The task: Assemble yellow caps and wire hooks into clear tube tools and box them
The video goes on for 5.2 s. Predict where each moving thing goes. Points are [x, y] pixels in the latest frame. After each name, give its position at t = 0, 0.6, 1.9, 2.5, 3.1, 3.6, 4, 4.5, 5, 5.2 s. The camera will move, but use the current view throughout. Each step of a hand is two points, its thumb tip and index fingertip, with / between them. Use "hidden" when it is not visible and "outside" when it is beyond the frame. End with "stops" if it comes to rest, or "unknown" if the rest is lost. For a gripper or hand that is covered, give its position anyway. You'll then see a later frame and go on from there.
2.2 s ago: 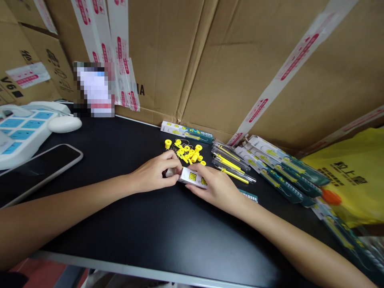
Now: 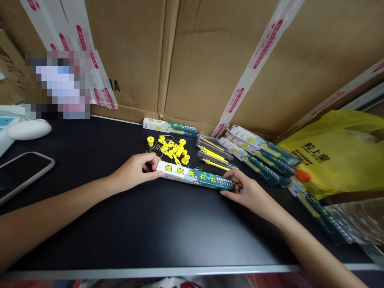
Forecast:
long white and teal product box: [195, 176] [185, 146] [167, 130] [169, 131] stops
clear tube with yellow rod: [215, 165] [215, 165] [215, 165] [215, 165] [215, 165] [215, 165] [215, 165] [214, 164] [210, 163] [171, 176]
left hand: [163, 174]/[151, 171] [150, 145]/[138, 139] [138, 128]/[140, 125] [144, 132]/[144, 124] [145, 135]/[145, 123] [135, 123]/[135, 111] [171, 187]/[178, 182] [164, 177]/[171, 176] [165, 178]/[172, 174] [171, 182]/[174, 170]
right hand: [221, 191]/[224, 180] [215, 160]/[219, 148] [191, 140]/[191, 135] [193, 140]/[192, 135] [195, 139]/[193, 134] [200, 137]/[199, 130] [171, 202]/[176, 198] [212, 164]/[213, 163] [205, 168]/[207, 170] [177, 183]/[179, 183]

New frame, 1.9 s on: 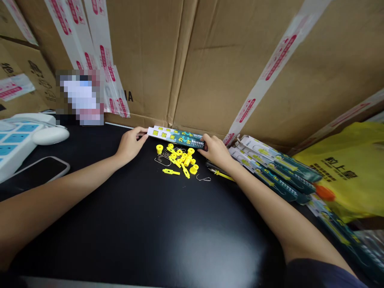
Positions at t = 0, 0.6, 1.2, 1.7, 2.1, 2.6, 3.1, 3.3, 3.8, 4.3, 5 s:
clear tube with yellow rod: [222, 174] [222, 174] [222, 174] [222, 174] [222, 174] [225, 175] [220, 174] [181, 185] [168, 173] [160, 162] [159, 181]
left hand: [148, 136]/[151, 132] [154, 140]/[154, 132] [155, 142]/[155, 131] [146, 131]/[146, 119] [180, 197]/[187, 193] [172, 187]/[179, 186] [174, 187]/[180, 184] [180, 192]/[183, 180] [172, 168]/[167, 170] [162, 154]/[164, 155] [173, 186]/[177, 182]
right hand: [200, 149]/[200, 144] [202, 148]/[201, 143] [204, 148]/[203, 143] [209, 146]/[209, 139] [180, 214]/[184, 209] [222, 175]/[223, 173] [216, 179]/[217, 181] [186, 194]/[188, 194] [176, 196]/[182, 199] [174, 201]/[182, 201] [183, 185]/[184, 189]

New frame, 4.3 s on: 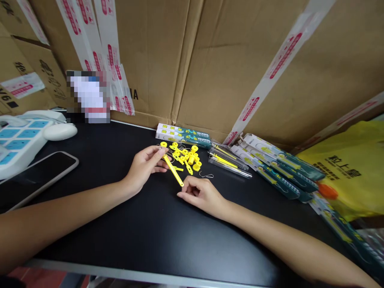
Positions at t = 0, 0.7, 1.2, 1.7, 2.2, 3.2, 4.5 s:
clear tube with yellow rod: [165, 158] [163, 176] [164, 173] [163, 174] [162, 172] [165, 179] [165, 179]
yellow plastic cap: hidden hidden hidden [177, 150] [175, 152] [186, 179] [187, 181]
left hand: [167, 149]/[168, 151] [177, 181]/[180, 178] [176, 178]/[180, 174] [175, 178]/[179, 175] [176, 176]/[179, 175] [177, 181]/[179, 180] [177, 182]/[175, 182]
right hand: [177, 195]/[186, 196] [186, 180]/[187, 184] [198, 158]/[196, 158] [181, 153]/[175, 152] [178, 154]/[175, 153] [180, 185]/[194, 184] [184, 175]/[191, 189]

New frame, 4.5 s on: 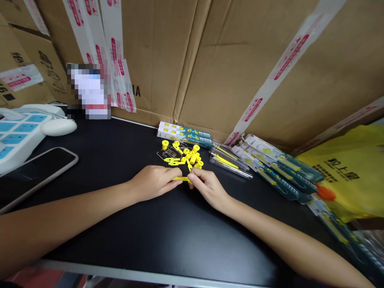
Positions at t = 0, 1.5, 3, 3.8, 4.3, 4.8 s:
clear tube with yellow rod: [167, 178] [166, 177] [156, 164] [168, 181] [167, 179] [164, 175]
yellow plastic cap: [190, 180] [180, 178] hidden hidden hidden hidden
metal wire hook: hidden hidden [207, 175] [194, 184] [188, 179] [189, 177]
left hand: [179, 181]/[177, 182] [181, 183]/[184, 173] [173, 162]/[178, 159] [182, 186]/[185, 182] [184, 188]/[177, 185] [178, 177]/[174, 181]
right hand: [187, 175]/[193, 189] [187, 182]/[187, 180] [207, 164]/[205, 164] [202, 188]/[198, 188] [185, 184]/[185, 177] [186, 177]/[192, 180]

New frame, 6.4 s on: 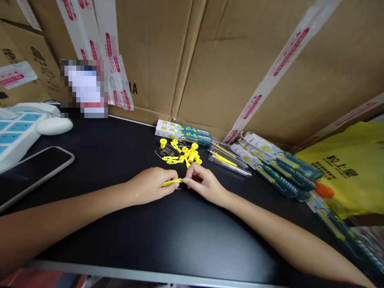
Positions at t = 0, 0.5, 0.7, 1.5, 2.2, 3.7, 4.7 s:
clear tube with yellow rod: [161, 185] [162, 185] [163, 185] [170, 178] [166, 179] stops
metal wire hook: [182, 183] [181, 183] [181, 183] [191, 173] [187, 174] stops
left hand: [178, 184]/[172, 189] [177, 184]/[169, 189] [177, 183]/[170, 189] [189, 174]/[185, 182] [185, 174]/[180, 185] [190, 178]/[184, 184] [185, 176]/[182, 188]
right hand: [181, 183]/[189, 181] [181, 181]/[186, 183] [182, 180]/[188, 184] [191, 169]/[199, 176] [189, 175]/[193, 182] [191, 171]/[194, 176] [189, 175]/[196, 180]

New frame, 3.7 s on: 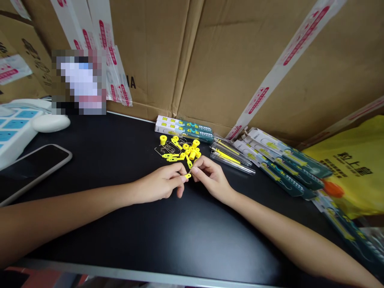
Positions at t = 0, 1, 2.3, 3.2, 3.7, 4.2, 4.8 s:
metal wire hook: [190, 173] [189, 174] [187, 180] stops
left hand: [190, 177]/[184, 183] [185, 175]/[182, 187] [185, 180]/[181, 190] [185, 179]/[179, 187] [185, 179]/[180, 188] stops
right hand: [192, 169]/[195, 175] [189, 173]/[197, 178] [188, 175]/[195, 184] stops

